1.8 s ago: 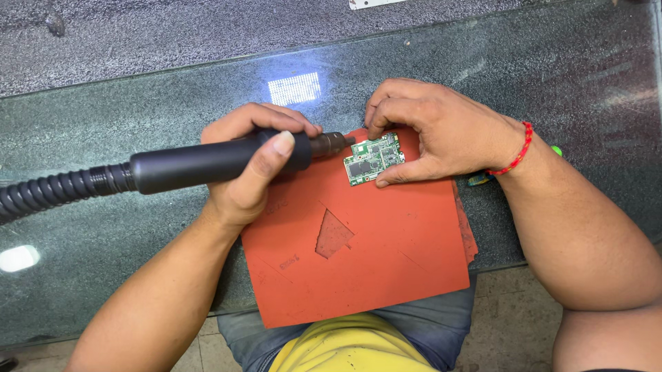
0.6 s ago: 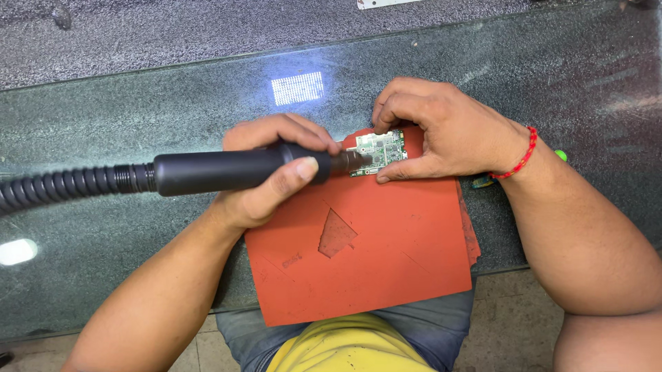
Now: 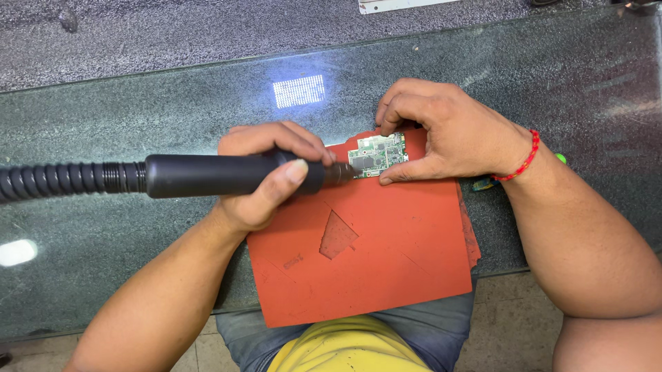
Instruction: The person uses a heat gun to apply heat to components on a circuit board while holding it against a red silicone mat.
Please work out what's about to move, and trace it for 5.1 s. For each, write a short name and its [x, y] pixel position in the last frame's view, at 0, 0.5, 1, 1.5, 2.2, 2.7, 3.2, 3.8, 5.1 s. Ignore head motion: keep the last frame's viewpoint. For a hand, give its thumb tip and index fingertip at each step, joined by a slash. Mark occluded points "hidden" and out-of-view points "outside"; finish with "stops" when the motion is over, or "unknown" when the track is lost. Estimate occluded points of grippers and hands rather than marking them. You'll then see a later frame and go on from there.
left hand: [302, 168]/[314, 158] [304, 161]/[314, 148] [292, 170]/[313, 155] [288, 166]/[311, 158] [285, 171]/[311, 158] [293, 163]/[312, 154] [298, 157]/[313, 146] [295, 168]/[315, 153] [293, 175]/[315, 157]

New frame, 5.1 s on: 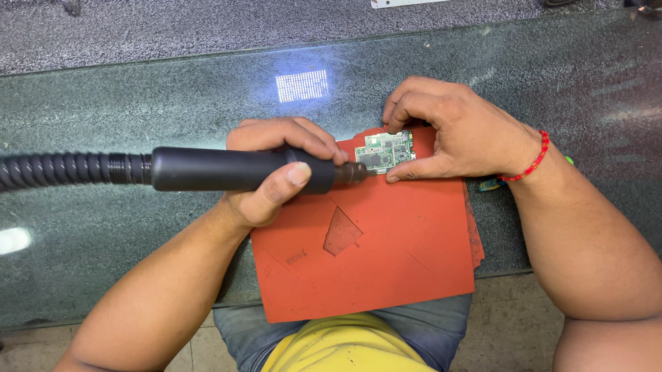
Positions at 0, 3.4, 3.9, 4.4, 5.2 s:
black heat gun with hose: [253, 170] [254, 144] [265, 166] [257, 147] [261, 159]
left hand: [303, 170]/[324, 152] [303, 139]/[315, 135] [318, 159]/[329, 150] [306, 148]/[321, 143] [316, 155]/[328, 151]

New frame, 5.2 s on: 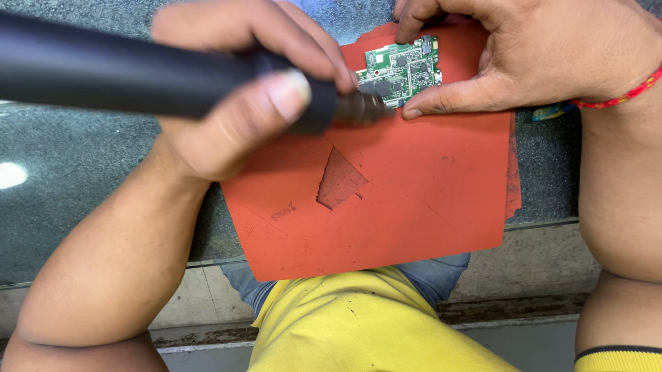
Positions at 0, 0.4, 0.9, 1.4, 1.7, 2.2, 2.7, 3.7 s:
black heat gun with hose: [186, 83] [181, 80] [171, 62] [204, 97] [182, 80] [152, 55] [186, 75] [176, 89]
left hand: [282, 72]/[307, 64] [265, 85]/[300, 70] [272, 60]/[300, 50] [303, 115]/[318, 94] [285, 82]/[305, 71] [253, 39]/[287, 34] [293, 79]/[311, 57] [286, 94]/[311, 69]
right hand: [415, 115]/[414, 27] [414, 116]/[414, 23] [414, 114]/[414, 27] [417, 115]/[416, 24] [414, 116]/[415, 27] [420, 110]/[419, 34] [423, 111]/[429, 31] [420, 111]/[426, 29]

